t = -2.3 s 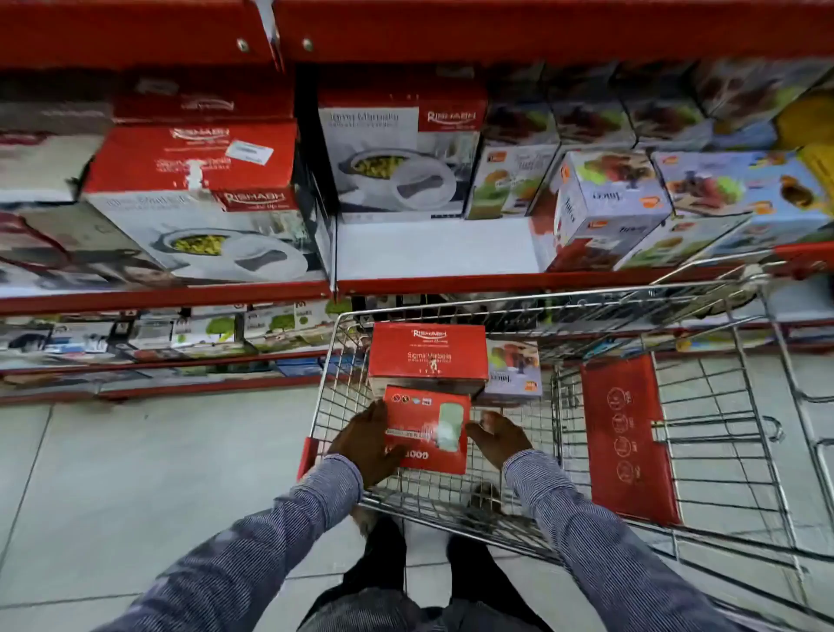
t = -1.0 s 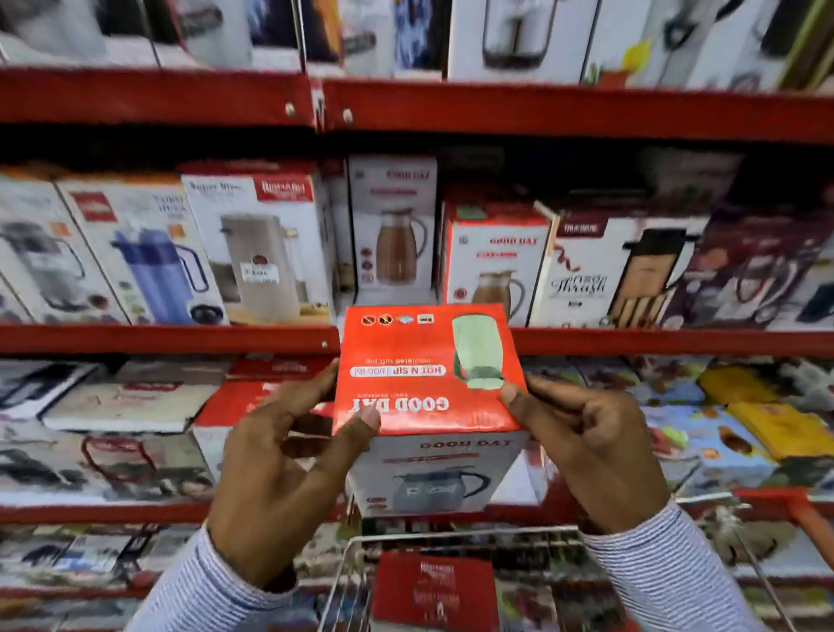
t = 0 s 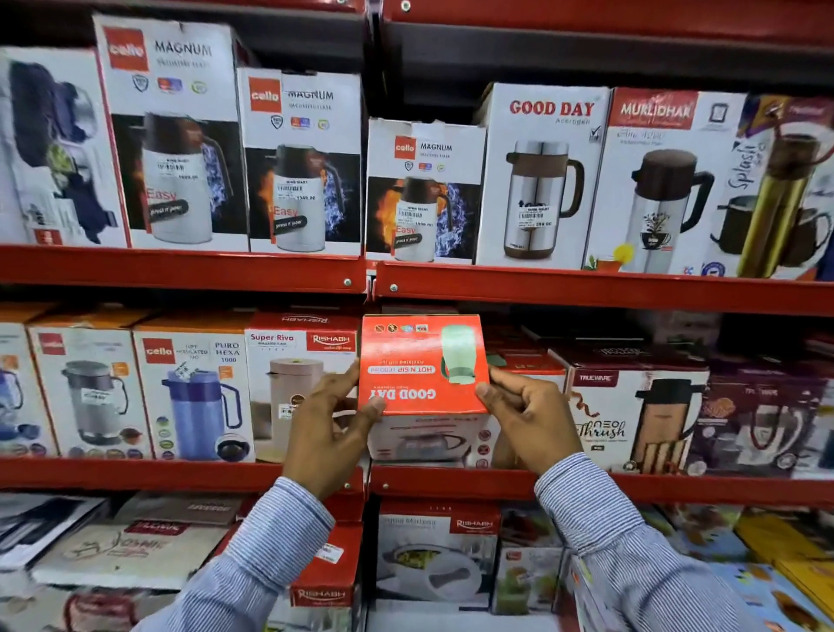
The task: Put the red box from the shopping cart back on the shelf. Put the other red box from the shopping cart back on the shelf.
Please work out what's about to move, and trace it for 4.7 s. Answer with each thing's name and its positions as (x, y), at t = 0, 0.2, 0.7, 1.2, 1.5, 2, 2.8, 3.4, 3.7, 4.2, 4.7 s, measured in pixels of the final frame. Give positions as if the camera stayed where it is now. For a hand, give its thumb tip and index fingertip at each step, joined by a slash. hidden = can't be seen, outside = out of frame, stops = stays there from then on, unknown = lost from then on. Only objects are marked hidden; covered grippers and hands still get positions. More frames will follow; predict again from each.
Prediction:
red and white Rishabh casserole box: outside outside outside outside outside outside outside (458, 616) (442, 596) (437, 594) (432, 595)
left hand: (380, 399)/(369, 354) (381, 378)/(372, 346) (414, 376)/(381, 324) (427, 447)/(411, 378) (432, 612)/(423, 526) outside outside (385, 613)/(374, 614) (379, 604)/(368, 603) (415, 616)/(363, 580) outside
right hand: (479, 387)/(480, 363) (474, 376)/(476, 353) (463, 357)/(458, 335) (467, 423)/(476, 358) (504, 591)/(512, 508) outside outside (535, 615)/(535, 621) (516, 608)/(517, 606) (504, 570)/(504, 577) outside

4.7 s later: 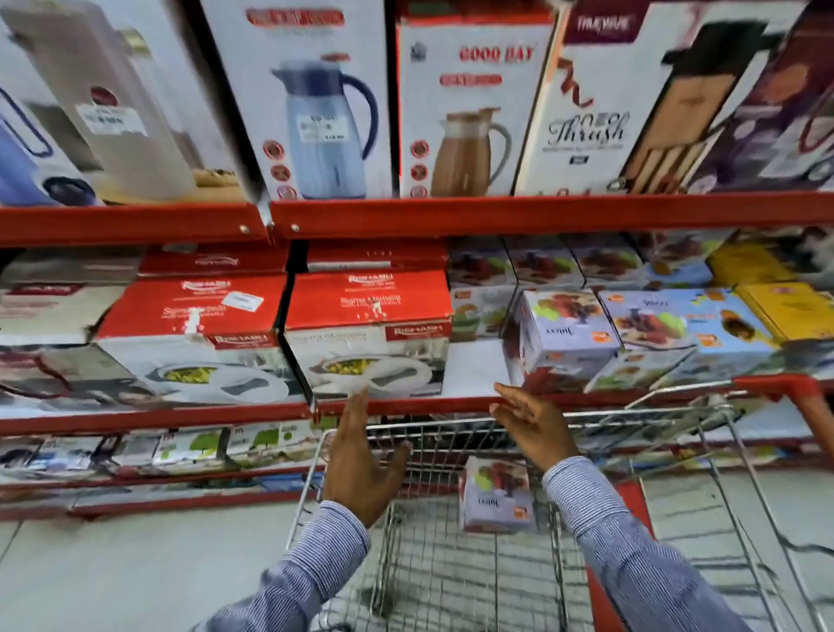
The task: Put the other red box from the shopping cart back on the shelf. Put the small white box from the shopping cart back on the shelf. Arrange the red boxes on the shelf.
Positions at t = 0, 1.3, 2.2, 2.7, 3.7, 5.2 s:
small white juicer box: (496, 495) (528, 469) (516, 337) (508, 341) (513, 330) (485, 329)
left hand: (407, 441)/(364, 385) (504, 475)/(489, 453) (478, 366)/(462, 330) (470, 364)/(460, 336) (472, 360)/(464, 341) (327, 381)/(305, 353)
right hand: (491, 413)/(491, 391) (556, 455)/(552, 448) (554, 349)/(548, 326) (539, 355)/(534, 330) (537, 350)/(532, 326) (458, 378)/(457, 339)

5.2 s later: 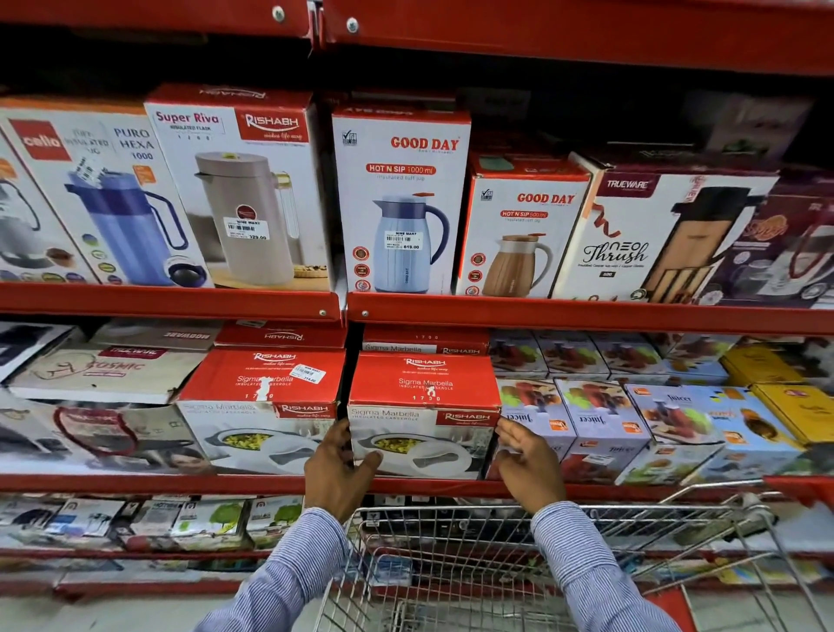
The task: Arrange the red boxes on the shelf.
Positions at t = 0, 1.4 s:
left hand: (380, 453)/(360, 424) (385, 301)/(355, 267)
right hand: (502, 458)/(499, 420) (427, 303)/(453, 273)

